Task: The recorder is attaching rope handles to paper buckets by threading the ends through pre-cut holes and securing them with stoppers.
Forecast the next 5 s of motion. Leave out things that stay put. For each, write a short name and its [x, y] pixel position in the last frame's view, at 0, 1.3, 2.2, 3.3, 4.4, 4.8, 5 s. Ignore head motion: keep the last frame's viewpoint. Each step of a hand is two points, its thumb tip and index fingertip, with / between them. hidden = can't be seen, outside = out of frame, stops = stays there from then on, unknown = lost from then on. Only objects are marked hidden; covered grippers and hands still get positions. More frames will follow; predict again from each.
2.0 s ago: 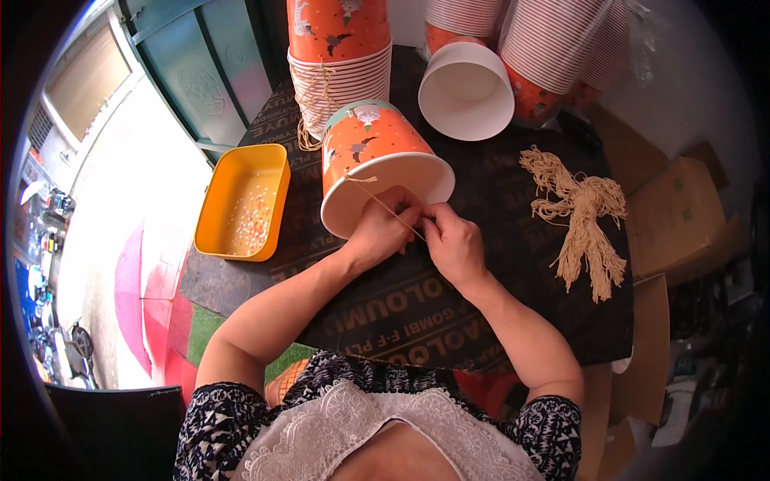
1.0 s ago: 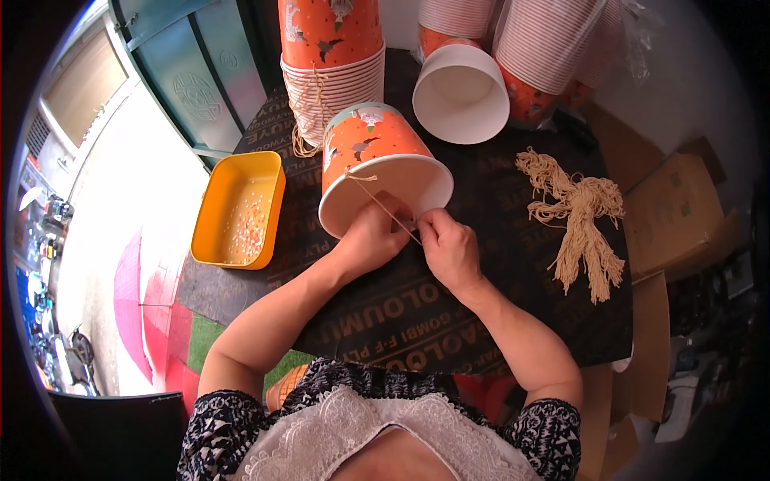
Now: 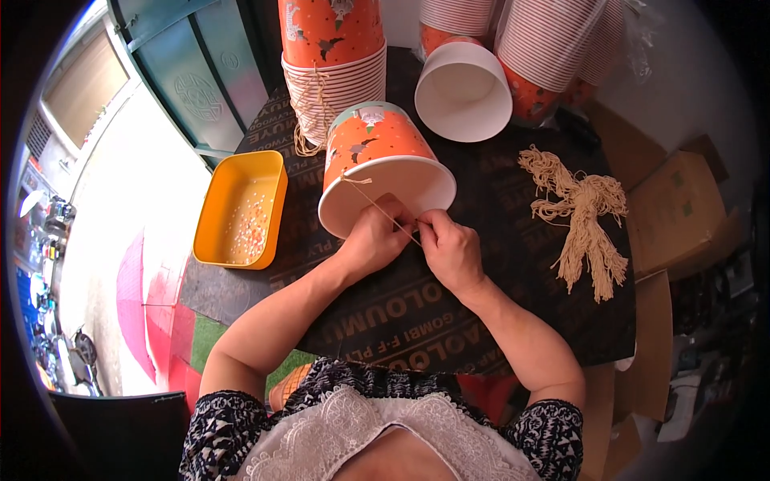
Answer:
right hand: [422, 223]/[426, 221] [421, 227]/[422, 222] [421, 227]/[420, 226] [421, 224]/[422, 222] [439, 237]/[431, 233] [436, 241]/[430, 244] [438, 243]/[432, 248]

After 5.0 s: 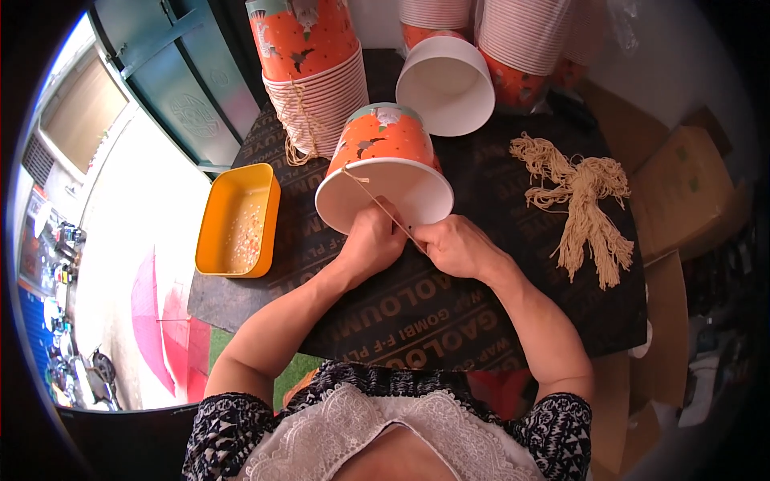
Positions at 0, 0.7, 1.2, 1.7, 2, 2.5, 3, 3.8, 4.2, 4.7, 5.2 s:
orange paper bucket: [384, 170] [387, 165] [414, 155] [395, 188] [390, 198] [279, 174] [149, 62] outside outside [302, 13] [304, 15]
beige rope handle: [385, 209] [395, 220] [428, 207] [393, 297] [388, 309] [265, 222] [174, 141] [249, 46] [291, 67] [301, 93] [304, 94]
left hand: [400, 225]/[396, 225] [406, 226]/[401, 225] [413, 254]/[421, 235] [349, 237]/[295, 155] [344, 225]/[294, 166] [191, 200]/[173, 177] [99, 67]/[97, 76] outside outside outside outside
right hand: [432, 240]/[426, 245] [450, 204]/[466, 218] [457, 179]/[455, 205] [443, 198]/[449, 170] [440, 203]/[444, 172] [437, 204]/[442, 165] [438, 204]/[432, 179] [447, 200]/[439, 191] [442, 204]/[436, 194] stops

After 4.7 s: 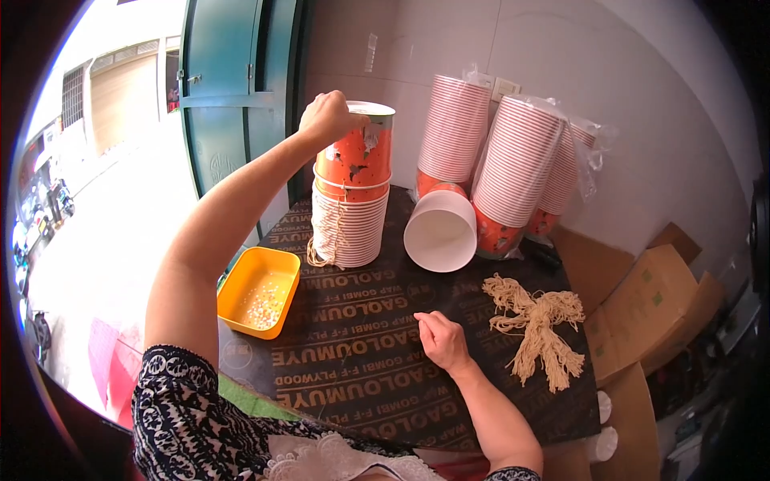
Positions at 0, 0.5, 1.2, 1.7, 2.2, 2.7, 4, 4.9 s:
left hand: [364, 121]/[341, 118] [362, 125]/[340, 120] [361, 124]/[337, 120] [362, 129]/[338, 121] [362, 132]/[338, 126] [362, 136]/[339, 129] [436, 211]/[442, 204] [436, 212]/[443, 209]

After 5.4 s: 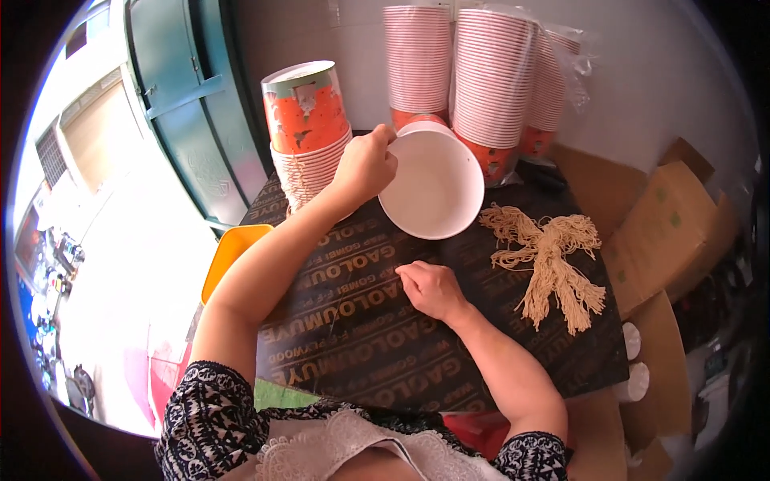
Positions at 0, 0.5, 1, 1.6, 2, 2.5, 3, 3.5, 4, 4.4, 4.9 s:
orange paper bucket: [431, 184] [385, 212] [365, 222] stops
beige rope handle: hidden hidden hidden hidden hidden [457, 272] [461, 276] [426, 290] [450, 289] [452, 289] [466, 280]
left hand: [387, 152]/[388, 142] [342, 200]/[340, 188] [330, 224]/[323, 215] [327, 241]/[324, 225] [344, 249]/[336, 225] [334, 246]/[329, 230] [397, 291]/[397, 279] [393, 289]/[396, 300] [393, 304]/[393, 306] [385, 291]/[382, 301] [351, 266]/[348, 267]
right hand: [404, 274]/[405, 274] [414, 262]/[420, 235] [410, 264]/[413, 238] [506, 242]/[505, 242] [515, 269]/[519, 266] [398, 271]/[404, 279] [396, 265]/[399, 273] [424, 266]/[428, 270] [396, 294]/[397, 285] [396, 295]/[400, 292] [412, 280]/[414, 283]

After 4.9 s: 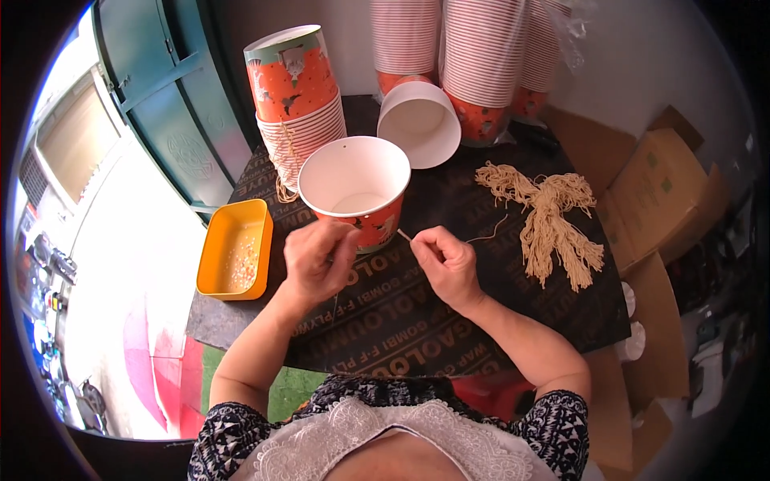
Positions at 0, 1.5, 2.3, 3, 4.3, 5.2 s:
orange paper bucket: [355, 191] [367, 182] [371, 186] [374, 187] [351, 205] [351, 216]
left hand: [354, 234]/[351, 235] [382, 206]/[379, 200] [385, 212]/[382, 205] [385, 218]/[384, 212] [381, 243]/[379, 234] [387, 247]/[388, 251]
right hand: [416, 244]/[418, 246] [415, 218]/[420, 220] [416, 221]/[421, 223] [415, 222]/[421, 223] [397, 237]/[399, 252] [400, 234]/[404, 237]

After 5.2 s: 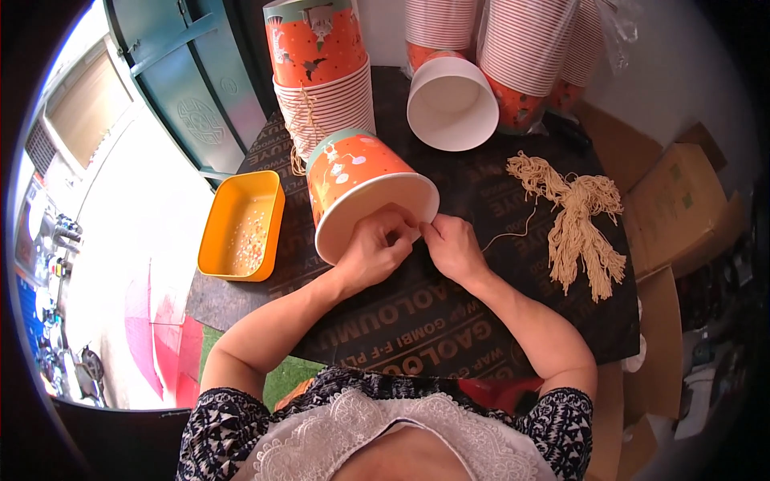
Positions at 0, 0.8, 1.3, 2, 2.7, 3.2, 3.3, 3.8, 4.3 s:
beige rope handle: [487, 247] [487, 247] [482, 250] [406, 296] stops
right hand: [423, 221]/[426, 224] [424, 235]/[426, 240] [411, 253]/[417, 254] [437, 225]/[431, 213] [428, 232]/[423, 220] stops

